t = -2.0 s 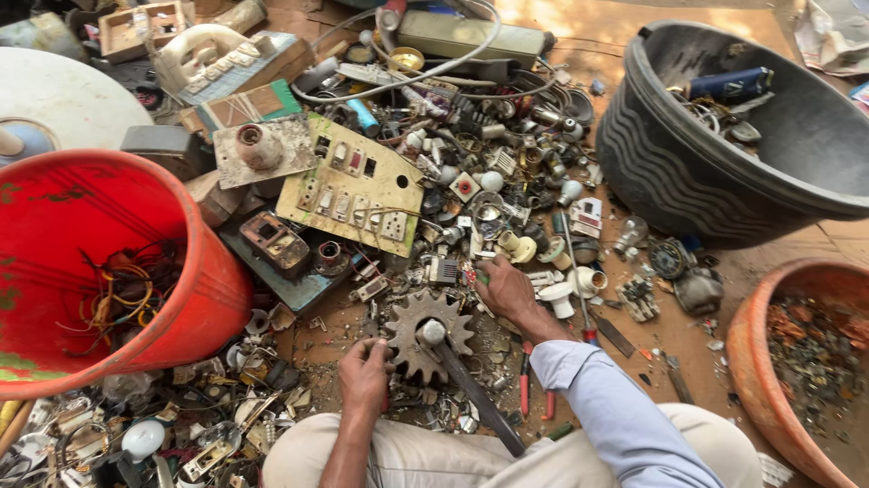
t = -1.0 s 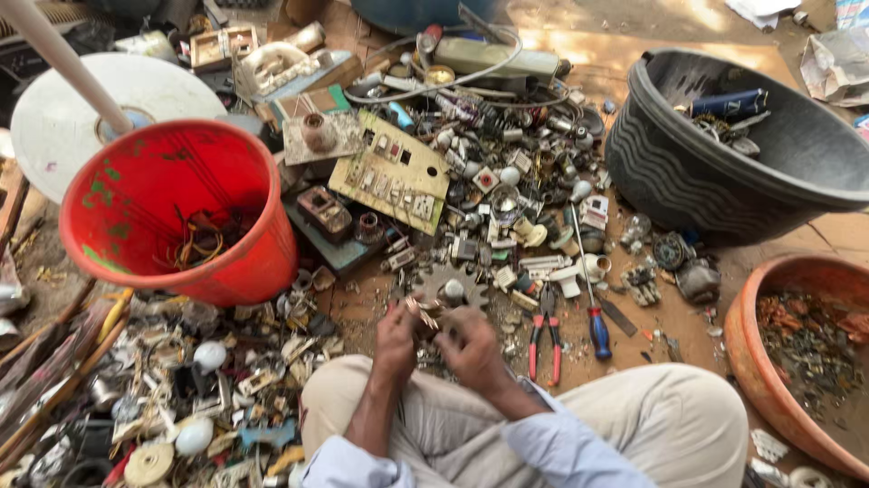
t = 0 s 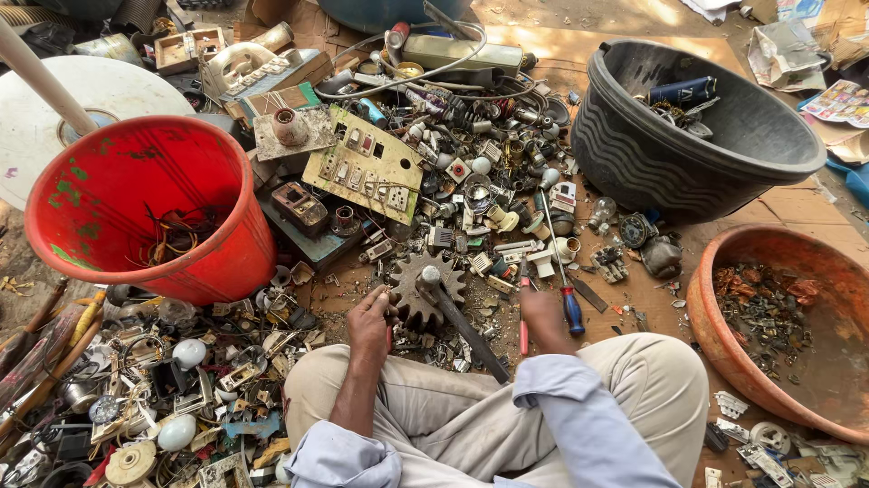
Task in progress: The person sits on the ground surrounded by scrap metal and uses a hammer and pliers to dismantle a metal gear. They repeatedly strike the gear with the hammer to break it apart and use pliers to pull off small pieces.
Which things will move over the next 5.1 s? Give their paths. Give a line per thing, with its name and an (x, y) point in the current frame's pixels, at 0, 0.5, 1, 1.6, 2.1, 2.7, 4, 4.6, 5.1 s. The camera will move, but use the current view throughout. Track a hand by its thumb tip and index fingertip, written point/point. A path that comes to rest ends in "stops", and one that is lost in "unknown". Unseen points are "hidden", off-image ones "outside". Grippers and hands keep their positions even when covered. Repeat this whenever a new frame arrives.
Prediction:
pliers with red and black handles: (527, 312) (516, 315) (439, 343) (439, 338) (439, 345) (442, 347) (429, 378) (443, 348) (445, 345)
small electrical part with red wires: (386, 294) (401, 292) (398, 292) (400, 296) (399, 299) (398, 300) (371, 310) (374, 303) (375, 303)
left hand: (385, 295)/(385, 284) (394, 295)/(400, 281) (394, 297)/(395, 283) (402, 299)/(402, 287) (396, 299)/(404, 293) (399, 297)/(411, 293) (350, 287)/(363, 279) (375, 292)/(372, 289) (375, 297)/(365, 288)
right hand: (521, 299)/(527, 307) (528, 346)/(499, 289) (456, 383)/(454, 377) (456, 382)/(454, 372) (449, 381)/(451, 371) (458, 383)/(448, 354) (460, 417)/(426, 392) (466, 373)/(459, 362) (468, 373)/(461, 362)

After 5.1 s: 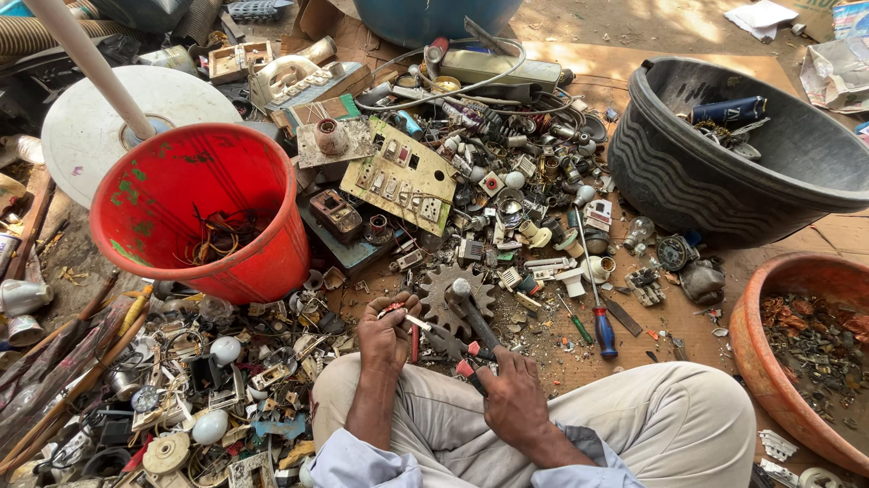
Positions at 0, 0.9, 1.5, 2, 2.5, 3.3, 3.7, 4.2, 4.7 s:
pliers with red and black handles: (468, 359) (469, 361) (467, 365) (478, 353) (475, 368) (496, 386) (481, 384) (468, 389) (456, 394)
small electrical part with red wires: (399, 313) (410, 325) (404, 317) (412, 337) (396, 311) (396, 321) (419, 311) (689, 123) hidden
left hand: (399, 308)/(390, 298) (415, 328)/(416, 313) (414, 315)/(409, 306) (410, 325)/(411, 310) (392, 314)/(387, 297) (387, 307)/(391, 303) (406, 309)/(412, 295) (607, 112)/(611, 128) (419, 275)/(405, 266)
right hand: (491, 389)/(484, 377) (494, 383)/(490, 378) (477, 412)/(468, 407) (503, 358)/(502, 349) (496, 413)/(474, 402) (511, 413)/(502, 408) (495, 407)/(498, 406) (488, 414)/(488, 410) (477, 412)/(473, 405)

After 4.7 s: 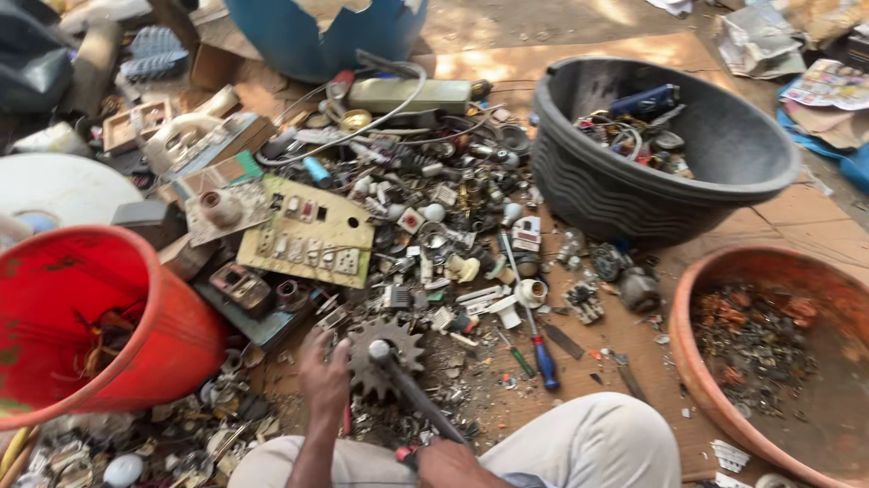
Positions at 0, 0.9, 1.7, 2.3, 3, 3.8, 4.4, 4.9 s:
metal hammer with dark handle: (414, 393) (414, 393) (414, 393) (414, 393) (414, 393) (414, 393) (414, 393) (414, 371)
small dark switch piece: hidden hidden hidden hidden hidden (456, 257) (384, 375) (367, 366)
left hand: (343, 341)/(330, 332) (338, 332)/(332, 326) (338, 333)/(342, 333) (340, 333)/(342, 334) (336, 330)/(339, 335) (336, 327)/(341, 332) (386, 395)/(384, 359) (375, 373)/(356, 350)
right hand: (431, 473)/(428, 464) (461, 274)/(469, 257) (458, 272)/(455, 262) (374, 330)/(374, 326) (460, 263)/(465, 262) (455, 264)/(458, 255) (397, 374)/(396, 354) (411, 382)/(420, 385)

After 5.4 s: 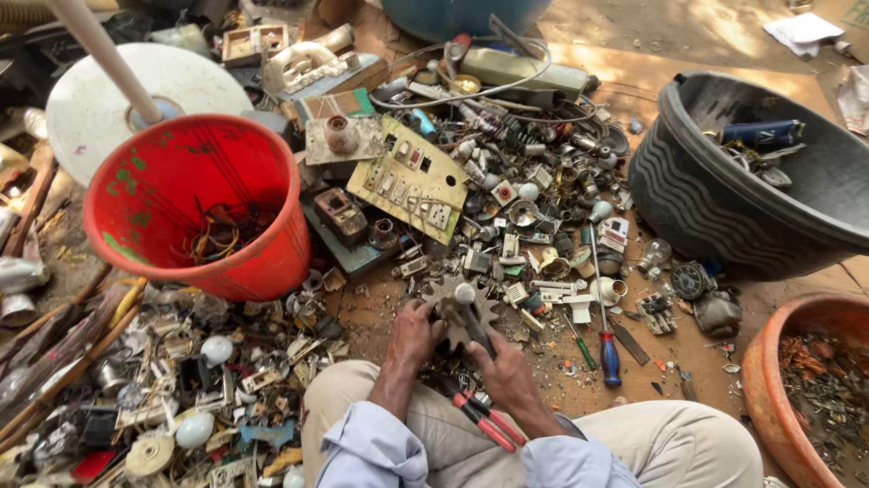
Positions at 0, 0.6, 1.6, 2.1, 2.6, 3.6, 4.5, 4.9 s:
metal hammer with dark handle: (477, 329) (482, 329) (494, 342) (506, 371) (508, 370) (505, 368) (509, 364) (503, 352)
small dark switch piece: (437, 313) (435, 314) (425, 313) (423, 309) (403, 312) hidden hidden hidden
left hand: (443, 324)/(438, 299) (439, 322)/(429, 305) (425, 321)/(420, 309) (423, 325)/(422, 303) (396, 310)/(400, 298) (400, 313)/(379, 300) (403, 292)/(402, 281) (442, 290)/(440, 293)
right hand: (471, 343)/(477, 336) (476, 344)/(483, 327) (485, 335)/(481, 342) (504, 351)/(499, 365) (506, 350)/(498, 360) (502, 348)/(498, 359) (496, 348)/(499, 361) (489, 335)/(494, 346)

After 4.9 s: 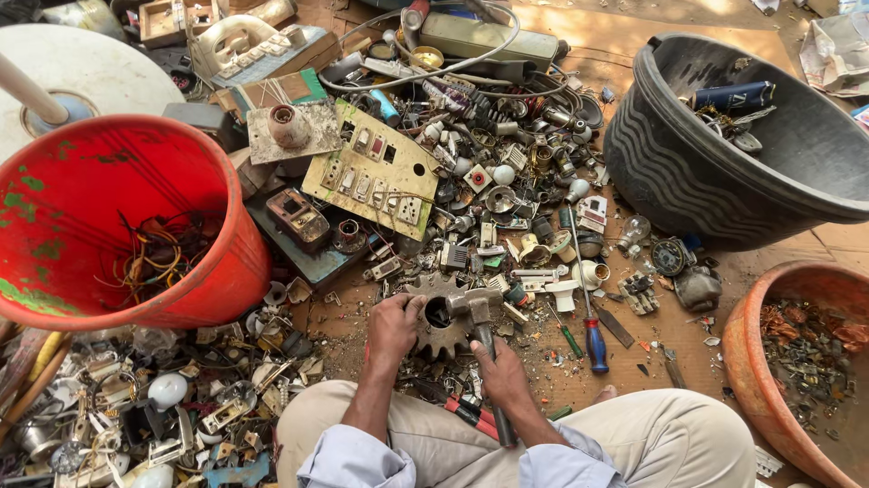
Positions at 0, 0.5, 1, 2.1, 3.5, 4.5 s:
metal hammer with dark handle: (489, 355) (483, 359) (472, 356) (482, 342) (484, 332) (480, 359)
small metal and plastic socket piece: hidden hidden (472, 216) (375, 283) (413, 305) (442, 342)
left hand: (420, 298)/(418, 300) (472, 241)/(462, 227) (473, 218)/(464, 222) (375, 281)/(380, 285) (418, 312)/(411, 300) (434, 332)/(441, 344)
right hand: (474, 342)/(479, 352) (468, 353)/(481, 359) (463, 353)/(472, 358) (472, 361)/(489, 328) (473, 339)/(470, 326) (460, 353)/(453, 350)

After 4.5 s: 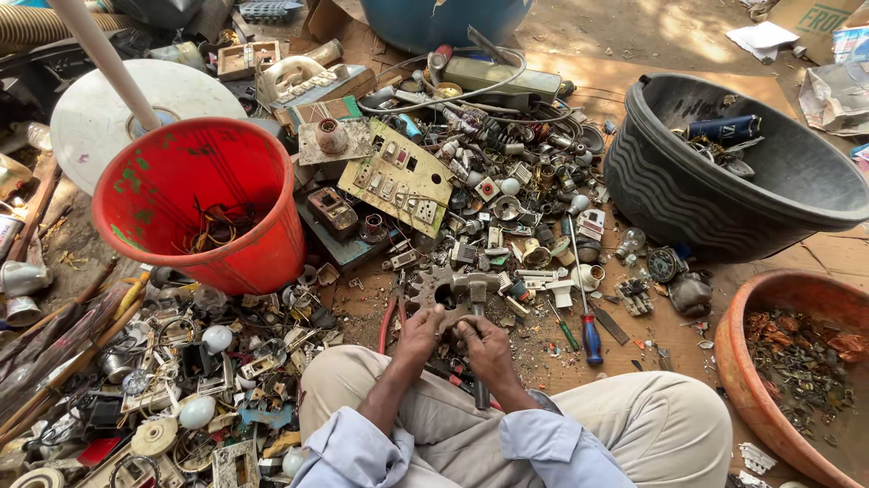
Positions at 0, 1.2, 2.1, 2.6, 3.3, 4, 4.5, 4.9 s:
metal hammer with dark handle: (479, 332) (482, 338) (469, 316) (460, 325) (482, 350) stops
small metal and plastic socket piece: (447, 319) (457, 326) (421, 318) (418, 315) (459, 325) stops
left hand: (440, 309)/(446, 321) (448, 327)/(446, 318) (417, 319)/(416, 330) (415, 318)/(416, 328) (455, 318)/(458, 326) (434, 299)/(452, 303) (449, 315)/(453, 318) (449, 318)/(454, 323)
right hand: (461, 324)/(456, 322) (468, 323)/(468, 316) (467, 332)/(478, 297) (461, 342)/(470, 310) (470, 323)/(466, 318) (456, 325)/(454, 322) (460, 326)/(458, 319) (462, 327)/(458, 328)

